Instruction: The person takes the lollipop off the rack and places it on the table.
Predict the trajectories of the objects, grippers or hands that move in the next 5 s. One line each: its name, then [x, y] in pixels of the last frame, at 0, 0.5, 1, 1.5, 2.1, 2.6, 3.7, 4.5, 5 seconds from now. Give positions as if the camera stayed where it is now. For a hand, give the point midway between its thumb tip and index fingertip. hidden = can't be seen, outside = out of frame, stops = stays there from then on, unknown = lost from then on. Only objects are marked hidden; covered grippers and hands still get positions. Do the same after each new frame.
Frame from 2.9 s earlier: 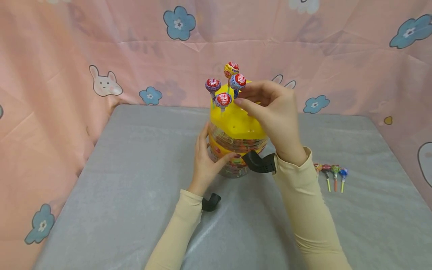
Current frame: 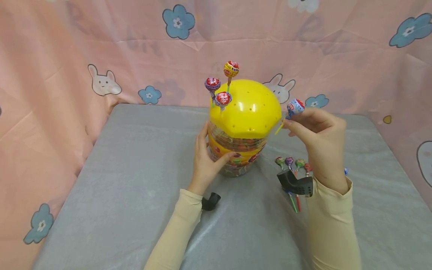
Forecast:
blue lollipop with yellow stick: [294, 110] [319, 134] [330, 157] [324, 178] [313, 191] [309, 192] [307, 192] [304, 197] [304, 197]
right hand: [292, 121] [312, 143] [324, 164] [319, 185] [313, 196] [311, 197] [311, 195] [315, 183] [310, 168]

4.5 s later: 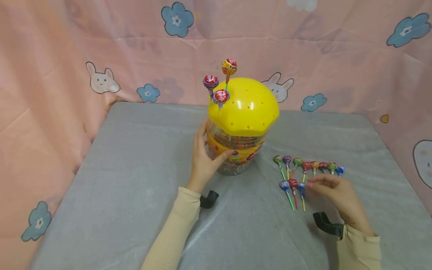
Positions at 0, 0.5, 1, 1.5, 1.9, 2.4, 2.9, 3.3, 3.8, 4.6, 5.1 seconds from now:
right hand: [312, 181] [307, 166] [295, 146] [284, 129] [279, 115] [264, 99] [250, 86] [240, 80] [233, 82] [235, 79] [236, 77]

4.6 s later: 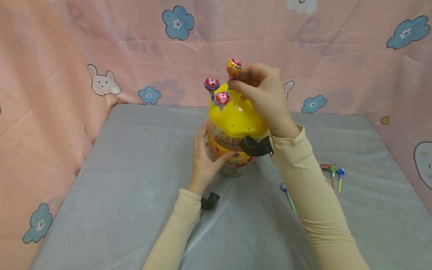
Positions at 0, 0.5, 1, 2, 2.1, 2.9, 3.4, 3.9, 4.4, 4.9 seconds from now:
yellow lollipop with green stick: [234, 70] [235, 70] [243, 65] [274, 75] [279, 79] [306, 107] [324, 136] [324, 153] [322, 173] [313, 188]
right hand: [235, 81] [236, 79] [242, 78] [271, 87] [275, 91] [301, 118] [319, 144] [321, 160] [322, 178] [316, 194]

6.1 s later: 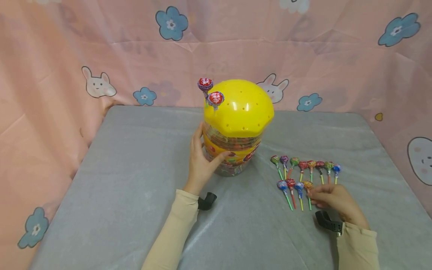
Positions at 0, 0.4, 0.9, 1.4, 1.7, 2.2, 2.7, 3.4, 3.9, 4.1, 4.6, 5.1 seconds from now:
right hand: [312, 194] [312, 194] [313, 195] [314, 190] [315, 181] [308, 164] [291, 143] [249, 117] [229, 108] [224, 105] stops

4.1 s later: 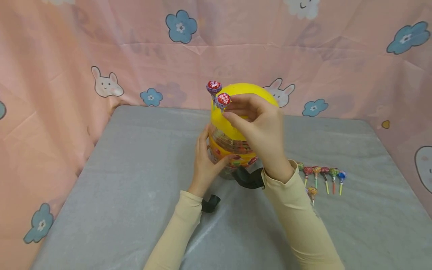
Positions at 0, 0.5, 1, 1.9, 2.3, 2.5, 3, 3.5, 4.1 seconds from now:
lavender lollipop with yellow stick: [223, 102] [224, 104] [226, 102] [249, 102] [262, 116] [273, 124] [298, 136] [321, 153] [334, 175]
right hand: [232, 108] [228, 108] [230, 106] [253, 112] [266, 124] [276, 131] [300, 144] [321, 159] [333, 179]

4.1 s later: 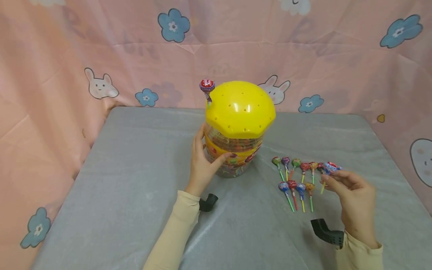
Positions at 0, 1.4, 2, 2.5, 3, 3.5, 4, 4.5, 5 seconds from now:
lavender lollipop with yellow stick: [329, 170] [319, 192] stops
right hand: [329, 174] [324, 194] [324, 193] [325, 182] [314, 164] [294, 141] [274, 125] [238, 108] [216, 90]

